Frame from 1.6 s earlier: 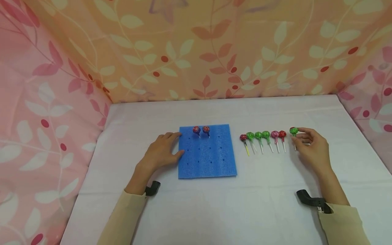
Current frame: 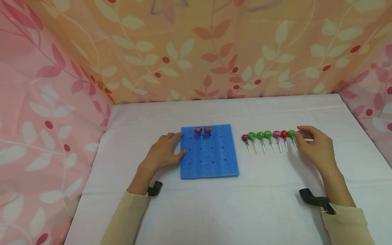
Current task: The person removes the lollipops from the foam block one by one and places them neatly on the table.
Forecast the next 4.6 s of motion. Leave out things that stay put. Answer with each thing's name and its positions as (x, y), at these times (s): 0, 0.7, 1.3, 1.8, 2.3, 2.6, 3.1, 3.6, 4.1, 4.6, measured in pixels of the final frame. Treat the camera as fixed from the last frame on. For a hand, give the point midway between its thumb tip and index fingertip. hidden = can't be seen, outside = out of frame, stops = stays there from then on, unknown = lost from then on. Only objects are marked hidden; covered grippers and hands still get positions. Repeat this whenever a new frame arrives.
purple lollipop: (208, 129) (208, 129) (208, 129) (208, 129) (208, 129) (208, 129) (208, 130) (208, 129) (208, 126) (216, 127)
right hand: (297, 131) (264, 131) (239, 130) (219, 128) (211, 129) (209, 130) (208, 132) (208, 131) (208, 128) (216, 130)

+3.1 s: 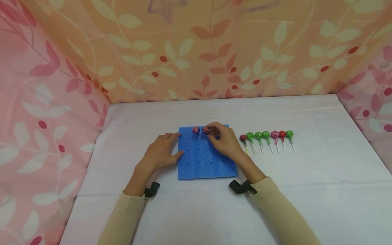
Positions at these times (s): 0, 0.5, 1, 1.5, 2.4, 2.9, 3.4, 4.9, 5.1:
purple lollipop: (206, 130) (206, 129) (206, 126) (214, 128) (237, 127) (250, 126) (266, 122) (300, 129) (301, 130)
right hand: (206, 132) (206, 132) (206, 129) (214, 131) (238, 130) (251, 129) (266, 126) (304, 133) (304, 135)

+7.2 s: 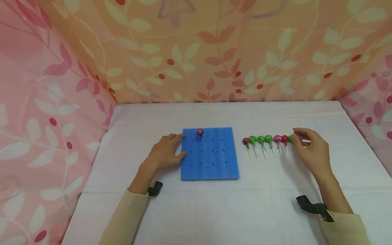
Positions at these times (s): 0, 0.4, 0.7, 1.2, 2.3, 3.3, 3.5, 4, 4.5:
right hand: (294, 132) (273, 135) (257, 134) (237, 135) (206, 135) (198, 135) (199, 135) stops

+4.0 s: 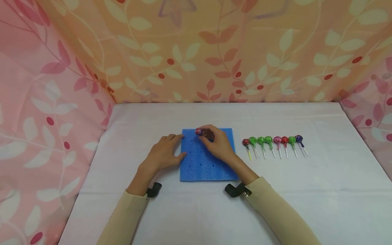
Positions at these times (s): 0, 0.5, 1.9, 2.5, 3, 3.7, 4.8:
purple lollipop: (199, 132) (201, 131) (218, 133) (225, 136) (235, 136) (245, 136) (275, 133)
right hand: (198, 134) (201, 134) (218, 138) (225, 140) (235, 140) (246, 140) (276, 137)

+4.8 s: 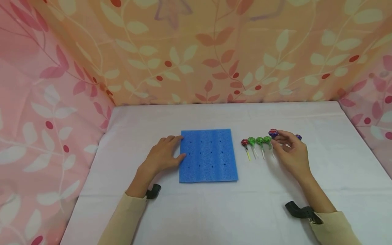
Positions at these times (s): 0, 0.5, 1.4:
purple lollipop: (273, 133) (289, 127) hidden
right hand: (274, 137) (290, 132) unknown

